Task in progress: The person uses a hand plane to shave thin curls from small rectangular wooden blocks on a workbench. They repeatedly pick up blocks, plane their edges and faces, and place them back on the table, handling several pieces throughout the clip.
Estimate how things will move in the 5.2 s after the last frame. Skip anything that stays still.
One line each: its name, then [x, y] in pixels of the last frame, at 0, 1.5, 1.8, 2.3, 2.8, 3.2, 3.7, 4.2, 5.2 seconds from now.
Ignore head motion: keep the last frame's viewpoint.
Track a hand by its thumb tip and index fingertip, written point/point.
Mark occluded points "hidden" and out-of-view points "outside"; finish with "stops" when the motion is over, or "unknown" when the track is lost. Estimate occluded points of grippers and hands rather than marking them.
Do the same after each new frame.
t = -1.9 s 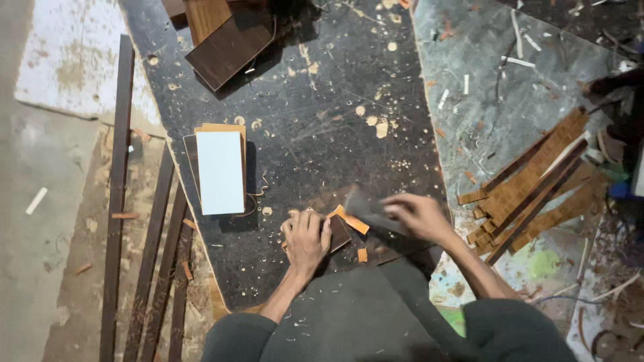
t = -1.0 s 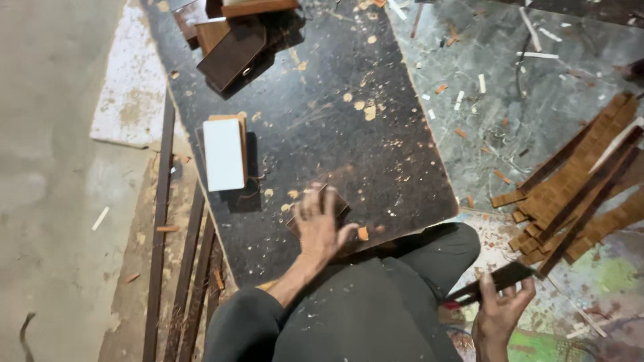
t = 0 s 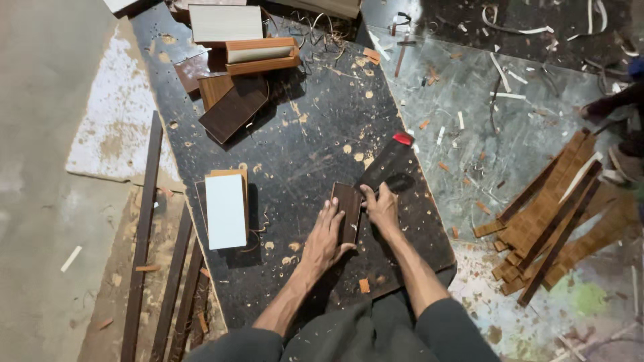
flat metal plane blade with red end: [384, 164] [389, 248] [381, 229] [379, 193] [380, 255] [381, 231] [367, 207] [383, 273] [452, 289]
dark brown rectangular wooden block: [344, 214] [346, 236] [346, 243] [342, 245] [321, 232] [316, 238] [318, 237] [332, 239] [327, 229]
left hand: [358, 247]/[342, 209] [338, 206]/[341, 193] [340, 212]/[344, 199] [351, 223]/[345, 209] [330, 216]/[334, 205] [335, 227]/[335, 213] [326, 232]/[318, 219] [328, 211]/[333, 199] [337, 282]/[342, 263]
right hand: [359, 179]/[369, 189] [352, 235]/[364, 218] [344, 221]/[353, 202] [355, 229]/[347, 207] [343, 242]/[352, 222] [339, 235]/[342, 212] [337, 234]/[332, 214] [343, 259]/[355, 237] [442, 241]/[447, 243]

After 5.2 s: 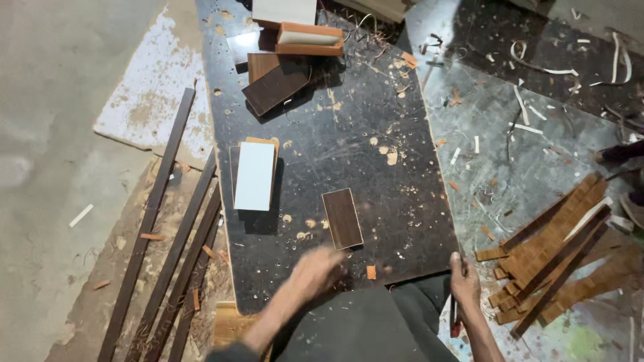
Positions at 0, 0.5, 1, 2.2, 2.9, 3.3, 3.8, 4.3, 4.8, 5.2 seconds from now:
flat metal plane blade with red end: [456, 297] [454, 335] [438, 306] [401, 199] [451, 263] [402, 261] [402, 222] [405, 195] [390, 237] [393, 218]
dark brown rectangular wooden block: [342, 218] [322, 214] [363, 218] [366, 195] [367, 198] [367, 219] [363, 226] [360, 220] [332, 211] [330, 208]
left hand: [344, 270]/[353, 253] [344, 224]/[310, 193] [365, 209]/[355, 191] [370, 228]/[365, 196] [383, 193]/[377, 157] [367, 190]/[368, 180] [364, 199]/[367, 193] [366, 206]/[369, 177] [351, 197]/[353, 190] [352, 199]/[355, 186]
right hand: [452, 248]/[455, 252] [456, 291]/[457, 288] [437, 276]/[446, 273] [372, 202]/[383, 209] [446, 246]/[453, 237] [371, 238]/[388, 224] [367, 213]/[375, 196] [366, 213]/[369, 192] [357, 218]/[372, 207] [356, 209]/[369, 194]

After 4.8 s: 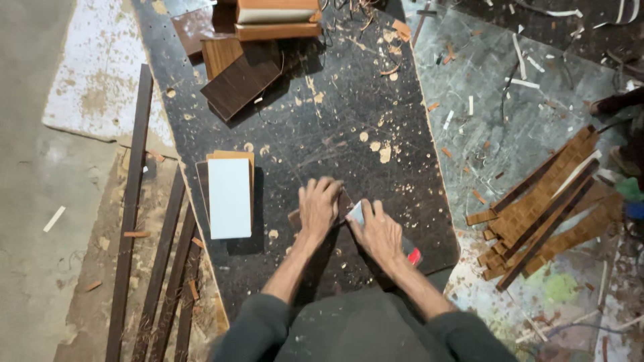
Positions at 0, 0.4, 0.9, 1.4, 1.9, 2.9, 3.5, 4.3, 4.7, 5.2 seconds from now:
flat metal plane blade with red end: [384, 234] [386, 213] [378, 215] [371, 224] [372, 242] [416, 234] [387, 146] [364, 164] [364, 171] [367, 176]
dark brown rectangular wooden block: [321, 211] [319, 210] [315, 204] [313, 197] [324, 204] [329, 197] [328, 198] [328, 195] [327, 191] [332, 201]
left hand: [340, 193]/[342, 184] [341, 195]/[344, 180] [343, 192]/[341, 174] [304, 182]/[293, 167] [330, 177]/[333, 169] [339, 182]/[313, 155] [347, 210]/[313, 160] [343, 232]/[327, 180] [342, 226]/[329, 174] [352, 226]/[328, 183]
right hand: [348, 215]/[363, 201] [346, 205]/[359, 186] [345, 203]/[355, 187] [332, 219]/[343, 200] [333, 224]/[349, 209] [389, 219]/[404, 207] [360, 172]/[363, 167] [344, 186]/[353, 182] [344, 194]/[355, 191] [349, 197]/[355, 190]

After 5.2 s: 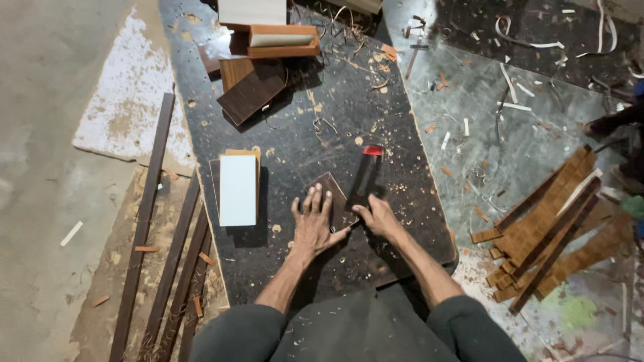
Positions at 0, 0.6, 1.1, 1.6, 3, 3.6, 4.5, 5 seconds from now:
flat metal plane blade with red end: [364, 179] [379, 179] [385, 191] [377, 203] hidden hidden [387, 293] [366, 253]
dark brown rectangular wooden block: [332, 204] [332, 207] [335, 213] [337, 210] [225, 181] [227, 183] stops
dark brown rectangular wooden block: [252, 95] [252, 95] [252, 95] [252, 95] [252, 95] [255, 93] [326, 247] [324, 259]
left hand: [352, 228]/[328, 187] [343, 230]/[343, 187] [355, 211]/[343, 185] [330, 194]/[332, 179] [213, 155]/[220, 150] [284, 102]/[254, 46] [331, 250]/[325, 225] [336, 248]/[331, 241]
right hand: [347, 198]/[353, 193] [353, 192]/[363, 194] [358, 197]/[370, 203] [344, 218]/[356, 224] [217, 165]/[218, 154] [404, 234]/[411, 220] [388, 306]/[386, 276] [376, 267]/[374, 251]

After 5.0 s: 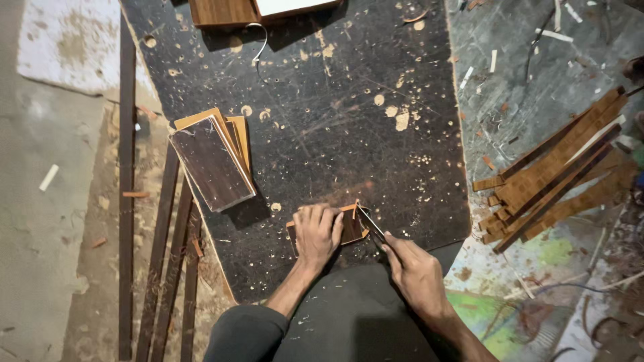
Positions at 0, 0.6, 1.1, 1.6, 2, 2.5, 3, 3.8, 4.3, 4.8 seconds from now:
flat metal plane blade with red end: [377, 231] [409, 203] [400, 230] [364, 224] [412, 210] [459, 274] [472, 268] [422, 243] [434, 264] [382, 249]
dark brown rectangular wooden block: [328, 229] [326, 230] [317, 217] [318, 227] [319, 219] [304, 205] [308, 198] [390, 241] [400, 263] [354, 239]
left hand: [341, 217]/[336, 211] [350, 246]/[351, 215] [330, 205]/[327, 195] [332, 218]/[328, 211] [336, 214]/[324, 201] [347, 174]/[341, 168] [359, 167]/[337, 149] [341, 163]/[344, 159] [396, 243]/[409, 221] [359, 215]/[357, 212]
right hand: [387, 248]/[386, 230] [426, 201]/[424, 197] [418, 248]/[418, 239] [372, 223]/[374, 218] [428, 205]/[426, 197] [459, 274]/[446, 260] [451, 258]/[462, 236] [406, 237]/[422, 213] [419, 256]/[430, 236] [373, 241]/[382, 208]

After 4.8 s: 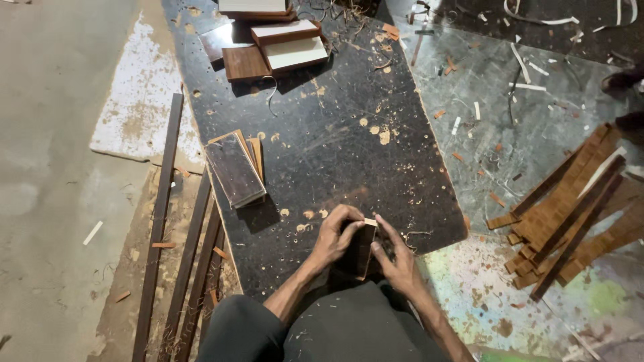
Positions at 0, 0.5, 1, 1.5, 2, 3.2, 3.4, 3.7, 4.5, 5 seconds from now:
flat metal plane blade with red end: [382, 253] [413, 305] [417, 303] [395, 269] [389, 244] [439, 178] [432, 157] [423, 156] [436, 264] [414, 220]
dark brown rectangular wooden block: [357, 249] [365, 290] [375, 286] [358, 226] [361, 231] [374, 195] [375, 190] [374, 192] [379, 206] [378, 215]
left hand: [359, 224]/[357, 221] [371, 311]/[369, 249] [385, 301]/[376, 233] [337, 217]/[322, 203] [364, 256]/[339, 224] [376, 229]/[380, 190] [380, 226]/[374, 188] [385, 226]/[374, 191] [384, 172]/[385, 167] [380, 186]/[388, 178]
right hand: [373, 245]/[379, 216] [403, 315]/[397, 272] [409, 314]/[403, 269] [366, 259]/[375, 237] [358, 225]/[364, 207] [414, 198]/[416, 197] [404, 165]/[406, 170] [392, 163]/[401, 173] [404, 249]/[425, 231] [382, 197]/[399, 186]

